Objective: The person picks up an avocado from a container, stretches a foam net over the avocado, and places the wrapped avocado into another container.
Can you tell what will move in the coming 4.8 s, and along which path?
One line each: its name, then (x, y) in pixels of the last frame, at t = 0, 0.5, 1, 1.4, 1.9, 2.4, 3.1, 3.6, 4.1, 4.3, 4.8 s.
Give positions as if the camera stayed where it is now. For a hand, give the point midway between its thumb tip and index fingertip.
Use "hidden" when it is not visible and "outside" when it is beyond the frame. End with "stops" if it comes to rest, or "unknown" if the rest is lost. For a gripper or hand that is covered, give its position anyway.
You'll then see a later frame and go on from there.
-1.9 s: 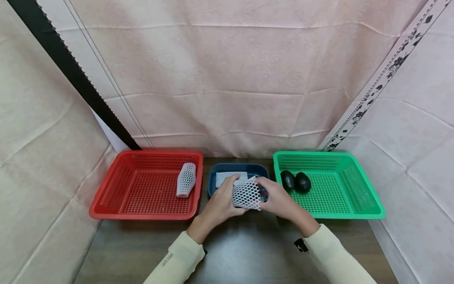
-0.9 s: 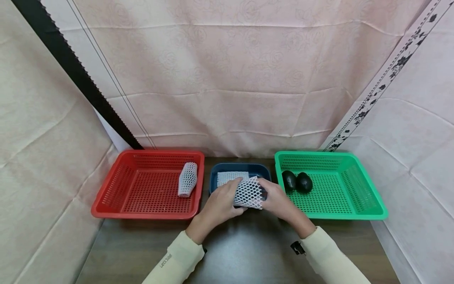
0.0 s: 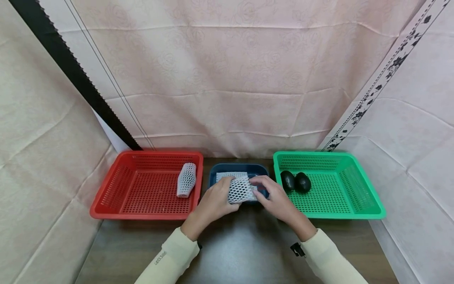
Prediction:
avocado in white foam net: (240, 189) (221, 175) (204, 165) (192, 161) (179, 162) (172, 168) (168, 174) (170, 175) (170, 177) stops
left hand: (236, 190) (219, 177) (202, 167) (189, 164) (177, 163) (168, 165) (168, 173) (171, 174) (170, 172) (169, 170) (171, 164)
right hand: (249, 186) (243, 190) (223, 201) (207, 209) (198, 217) (196, 220) stops

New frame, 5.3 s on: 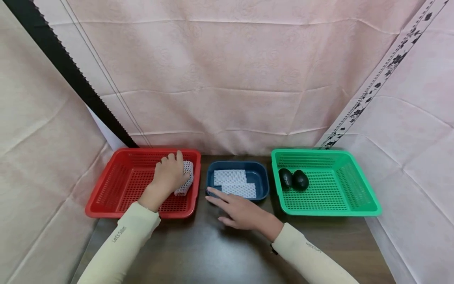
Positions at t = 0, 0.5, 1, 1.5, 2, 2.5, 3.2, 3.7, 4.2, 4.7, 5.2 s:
left hand: (182, 163) (201, 173) (214, 183) (225, 192) (227, 197) stops
right hand: (210, 209) (233, 199) (255, 194) (275, 184) (292, 172) (298, 168) (299, 165) (301, 168) (299, 174) (300, 176) (304, 170)

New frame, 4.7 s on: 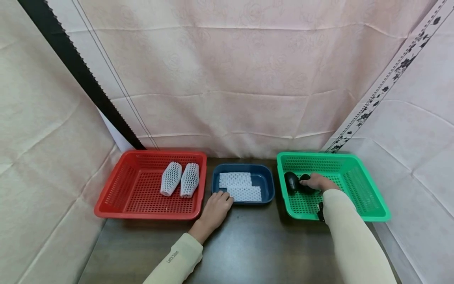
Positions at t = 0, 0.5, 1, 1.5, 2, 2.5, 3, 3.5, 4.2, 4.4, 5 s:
dark avocado: (306, 184) (311, 178) (308, 173) (302, 173) (288, 180) (274, 195) (261, 209) (258, 222) (256, 225) stops
right hand: (305, 179) (309, 174) (305, 171) (297, 173) (284, 180) (268, 195) (255, 209) (254, 221) (252, 225) stops

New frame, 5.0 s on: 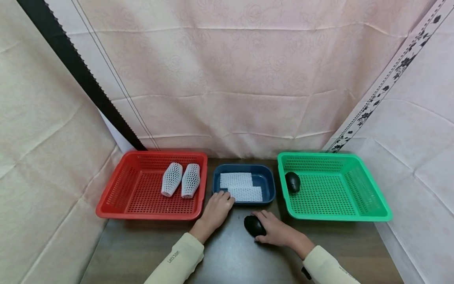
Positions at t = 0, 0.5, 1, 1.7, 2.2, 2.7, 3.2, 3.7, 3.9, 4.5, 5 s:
white foam net: (245, 194) (245, 194) (245, 194) (245, 194) (249, 194) (249, 193) (250, 186) stops
left hand: (231, 201) (231, 201) (235, 197) (241, 189) (240, 188) (241, 189) (241, 184) stops
right hand: (251, 225) (255, 221) (257, 212) (256, 192) (257, 192) (259, 189) (263, 179) (264, 179) (266, 180) (264, 181) (262, 183)

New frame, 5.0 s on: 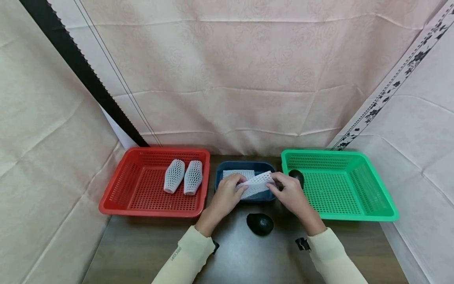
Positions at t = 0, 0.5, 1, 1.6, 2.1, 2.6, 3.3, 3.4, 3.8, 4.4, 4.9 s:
white foam net: (255, 185) (256, 188) (255, 191) (251, 191) (253, 196) (252, 195) (251, 195) (252, 195) (251, 189) (248, 187) (247, 189)
left hand: (246, 184) (251, 183) (253, 178) (244, 174) (252, 183) (249, 182) (248, 183) (249, 183) (251, 188) (244, 188) (242, 189)
right hand: (265, 181) (263, 183) (260, 185) (260, 193) (260, 191) (260, 192) (261, 194) (260, 192) (258, 189) (262, 194) (264, 205)

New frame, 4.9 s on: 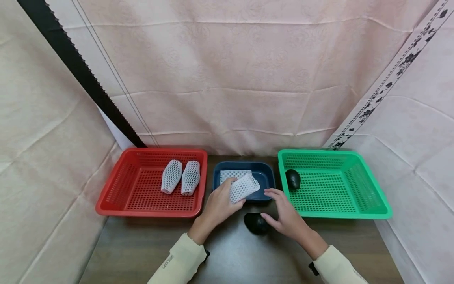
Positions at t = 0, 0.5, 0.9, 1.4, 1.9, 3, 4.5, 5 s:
dark avocado: (257, 223) (257, 223) (257, 223) (257, 222) (261, 213) (273, 186) (263, 194) (255, 198)
white foam net: (245, 188) (244, 188) (242, 189) (241, 188) (239, 187) (245, 192) (250, 196) (250, 198)
left hand: (240, 188) (239, 189) (237, 189) (236, 189) (234, 188) (239, 191) (248, 195) (249, 196)
right hand: (261, 204) (257, 220) (254, 219) (253, 220) (259, 211) (271, 185) (263, 194) (257, 197)

